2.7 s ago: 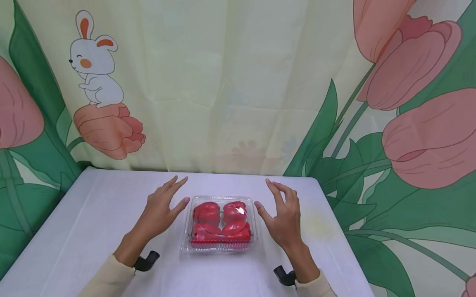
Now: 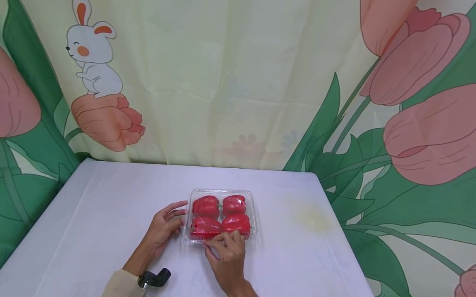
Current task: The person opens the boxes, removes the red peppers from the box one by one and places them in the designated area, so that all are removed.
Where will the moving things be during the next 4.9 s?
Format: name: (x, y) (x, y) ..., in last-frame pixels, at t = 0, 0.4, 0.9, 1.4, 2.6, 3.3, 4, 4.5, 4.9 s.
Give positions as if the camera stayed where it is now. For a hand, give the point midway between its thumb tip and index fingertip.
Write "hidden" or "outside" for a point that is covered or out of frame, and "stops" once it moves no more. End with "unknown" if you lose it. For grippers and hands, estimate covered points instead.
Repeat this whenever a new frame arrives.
clear plastic clamshell box: (220, 217) (220, 217) (219, 216) (220, 216) (222, 214) (221, 210) (220, 208) stops
right hand: (205, 243) (207, 239) (208, 236) (211, 229) (215, 196) (233, 175) (253, 164) (261, 160) (262, 158)

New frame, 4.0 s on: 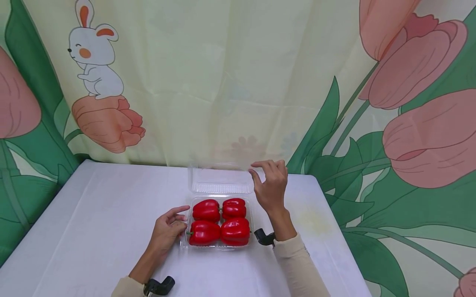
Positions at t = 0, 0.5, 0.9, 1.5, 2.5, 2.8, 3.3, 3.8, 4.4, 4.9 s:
right hand: (253, 166) (261, 162) (262, 160) (260, 157) (252, 173) (251, 177) (250, 182) (253, 177) (251, 187) (245, 208)

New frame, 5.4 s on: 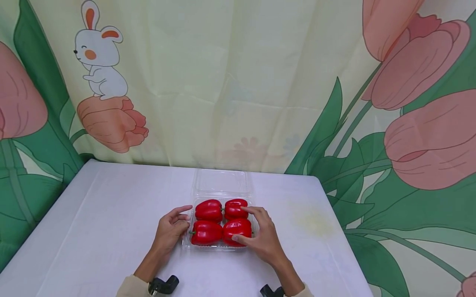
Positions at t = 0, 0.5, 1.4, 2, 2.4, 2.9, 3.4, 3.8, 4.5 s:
red bell pepper: (237, 233) (237, 233) (237, 232) (238, 233) (238, 233) (239, 232) (241, 229) (250, 219) (267, 206)
right hand: (239, 223) (237, 227) (237, 231) (237, 232) (237, 232) (239, 230) (241, 227) (249, 218) (267, 204)

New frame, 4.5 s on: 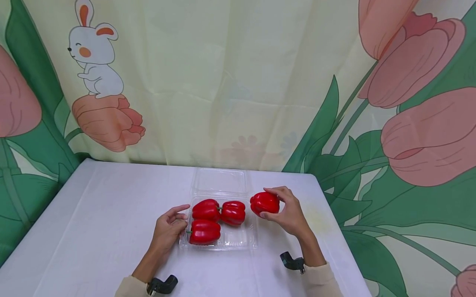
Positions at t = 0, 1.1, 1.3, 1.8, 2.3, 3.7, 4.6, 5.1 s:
right hand: (265, 203) (271, 200) (271, 200) (269, 201) (266, 202) (254, 199) (235, 209) (231, 212)

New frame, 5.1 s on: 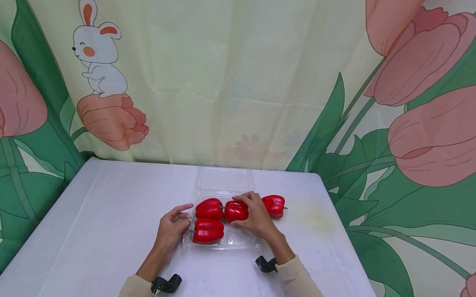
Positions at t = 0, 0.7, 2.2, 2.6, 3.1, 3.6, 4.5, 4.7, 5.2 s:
red bell pepper: (237, 211) (236, 213) (255, 205) (262, 206) (273, 211) (279, 218) (279, 229) stops
right hand: (234, 212) (235, 214) (254, 206) (262, 207) (272, 212) (279, 218) (277, 227) (276, 228) (273, 229)

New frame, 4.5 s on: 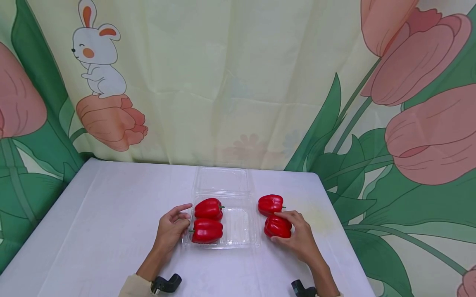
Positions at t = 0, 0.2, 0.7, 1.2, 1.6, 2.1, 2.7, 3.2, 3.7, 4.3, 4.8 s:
right hand: (276, 227) (275, 228) (272, 229) (267, 230) (267, 226) (257, 221) (235, 222) (218, 225) (209, 229) (203, 229) (204, 229)

